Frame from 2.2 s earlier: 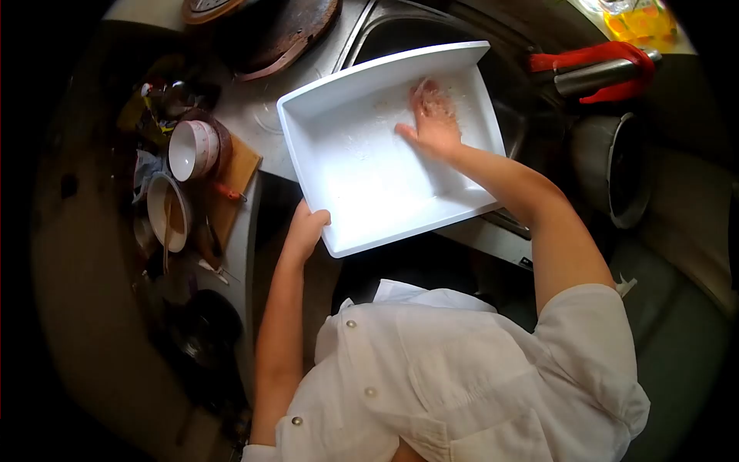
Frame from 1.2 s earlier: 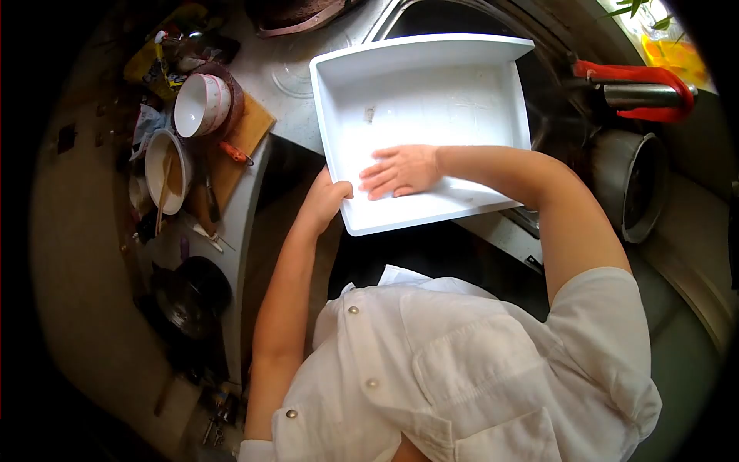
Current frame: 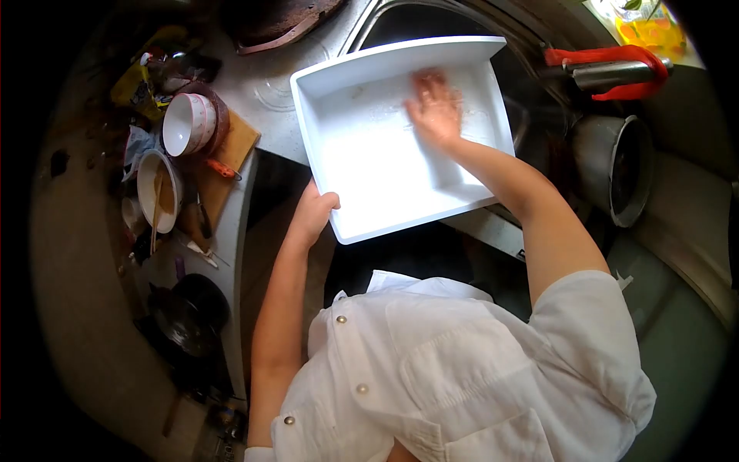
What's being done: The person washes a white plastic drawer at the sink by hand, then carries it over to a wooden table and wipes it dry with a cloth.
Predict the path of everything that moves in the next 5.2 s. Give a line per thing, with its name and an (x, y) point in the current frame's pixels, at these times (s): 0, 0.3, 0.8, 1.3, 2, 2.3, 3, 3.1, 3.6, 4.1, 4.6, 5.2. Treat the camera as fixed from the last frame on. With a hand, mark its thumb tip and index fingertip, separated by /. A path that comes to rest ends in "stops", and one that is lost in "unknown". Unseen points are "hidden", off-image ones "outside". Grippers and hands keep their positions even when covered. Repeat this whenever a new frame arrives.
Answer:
right hand: (405, 103)/(416, 77) (401, 112)/(406, 86) (433, 100)/(452, 81) (424, 98)/(420, 95) (485, 122)/(477, 120) (521, 103)/(521, 75) (516, 147)/(522, 139) (518, 146)/(515, 135) (501, 171)/(498, 154) (500, 164)/(490, 142) stops

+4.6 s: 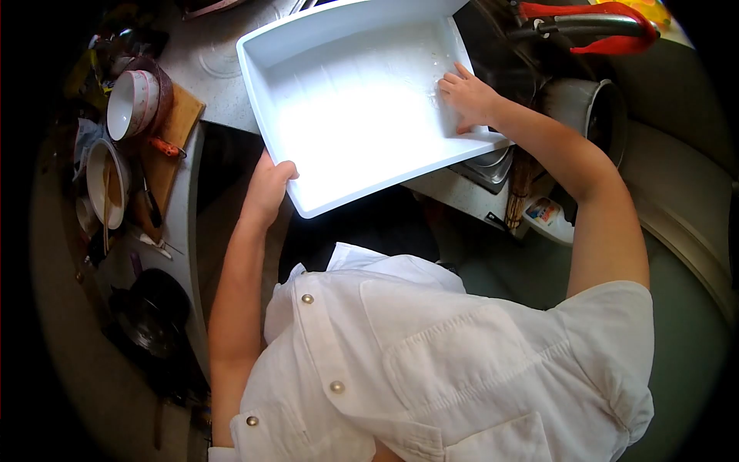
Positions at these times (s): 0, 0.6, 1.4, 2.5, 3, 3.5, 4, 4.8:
right hand: (464, 123)/(451, 95) (464, 126)/(455, 94) (466, 126)/(452, 91) (464, 115)/(452, 91) (460, 109)/(455, 95) (434, 105)/(424, 90) (399, 76)/(427, 48) (398, 43)/(430, 30)

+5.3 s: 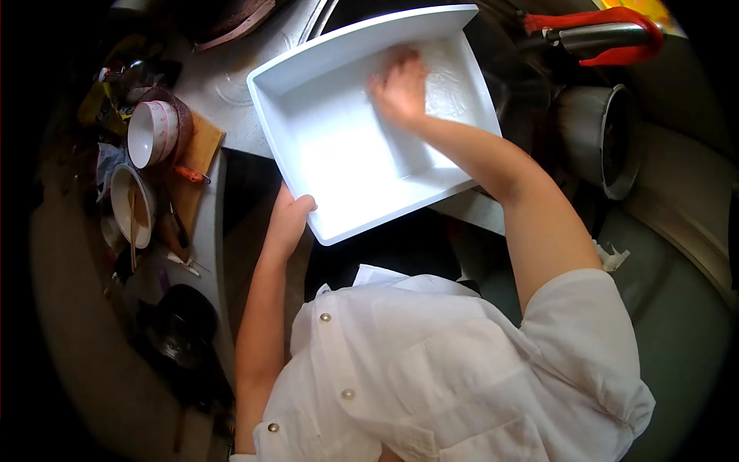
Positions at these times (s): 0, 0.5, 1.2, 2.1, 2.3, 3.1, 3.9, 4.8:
white plastic drawer: (372, 122) (368, 127) (371, 131) (370, 135) (368, 134) (355, 132) stops
left hand: (311, 203)/(307, 173) (307, 207)/(307, 174) (312, 205)/(311, 171) (310, 210)/(307, 178) (309, 210)/(306, 178) (301, 218)/(297, 186) stops
right hand: (374, 80)/(400, 60) (330, 119)/(325, 89) (318, 168)/(315, 172) (310, 171)/(291, 152) (394, 164)/(364, 158) (319, 189)/(295, 166) (357, 181)/(332, 178) (356, 176)/(332, 168)

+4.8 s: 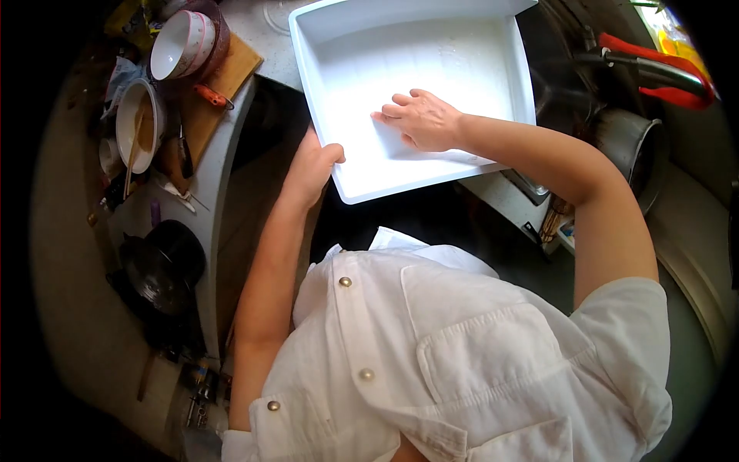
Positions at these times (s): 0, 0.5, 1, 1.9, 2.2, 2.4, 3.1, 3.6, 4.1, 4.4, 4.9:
white plastic drawer: (416, 87) (415, 89) (415, 90) (417, 91) (417, 92) (417, 92) (418, 92) (416, 93) (417, 89) (431, 75) (444, 66)
right hand: (400, 131)/(376, 117) (418, 115)/(393, 101) (415, 125)/(388, 116) (415, 131)/(393, 123) (415, 135)/(397, 123) (414, 133)/(395, 121) (414, 126)/(394, 110) (391, 114)/(372, 97) (519, 80)/(529, 71) (531, 72)/(533, 68) (534, 86)/(528, 81)

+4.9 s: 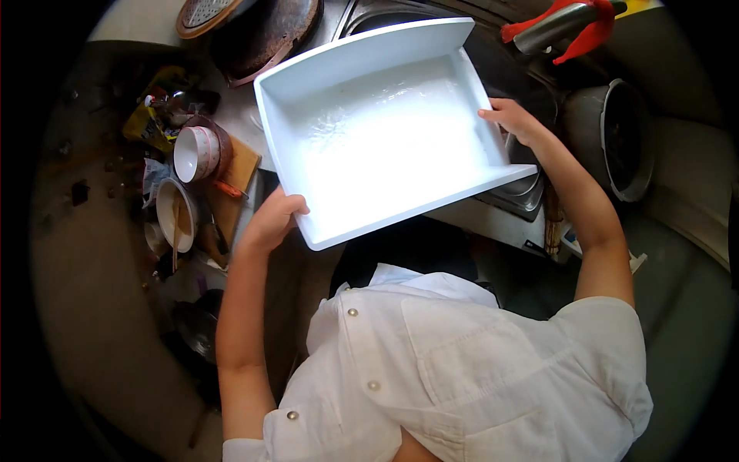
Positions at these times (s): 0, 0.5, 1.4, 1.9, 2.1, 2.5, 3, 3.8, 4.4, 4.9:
white plastic drawer: (381, 132) (347, 84) (338, 80) (390, 143) (396, 152) (407, 146) (390, 130) (290, 84) (326, 103) (344, 119)
left hand: (305, 205)/(314, 184) (276, 136)/(276, 99) (302, 210)/(260, 159) (309, 219)/(254, 194) (306, 206)/(264, 185) (300, 181)/(279, 158) (296, 185)/(250, 159) (250, 214)/(239, 194) (213, 196)/(233, 183) (214, 189)/(244, 176)
right hand: (477, 111)/(475, 107) (437, 70)/(424, 81) (412, 44)/(407, 46) (447, 66)/(434, 59) (465, 77)/(452, 69) (479, 95)/(466, 85) (450, 67)/(441, 55) (396, 32)/outside (438, 79)/(427, 44) (449, 92)/(436, 60)

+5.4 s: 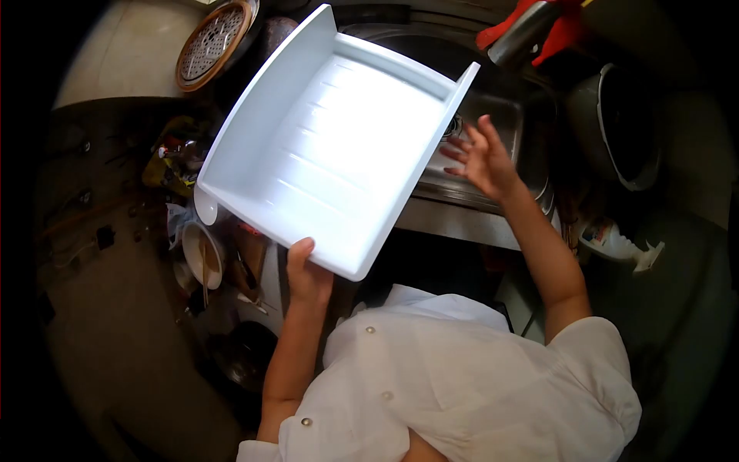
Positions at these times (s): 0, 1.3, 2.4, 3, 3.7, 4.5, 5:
white plastic drawer: (335, 148) (395, 149) (376, 141) (384, 130) (407, 123) (436, 140) (441, 145)
left hand: (307, 242)/(311, 214) (347, 174)/(333, 138) (335, 163)/(311, 136) (335, 148)/(319, 123) (374, 129)/(331, 108) (385, 153)/(372, 135) (379, 173)/(387, 155)
right hand: (483, 118)/(456, 127) (465, 122)/(466, 102) (443, 64)/(452, 75) (480, 29)/(482, 27) (446, 76)/(437, 89) (384, 127)/(392, 101) (391, 129)/(384, 101)

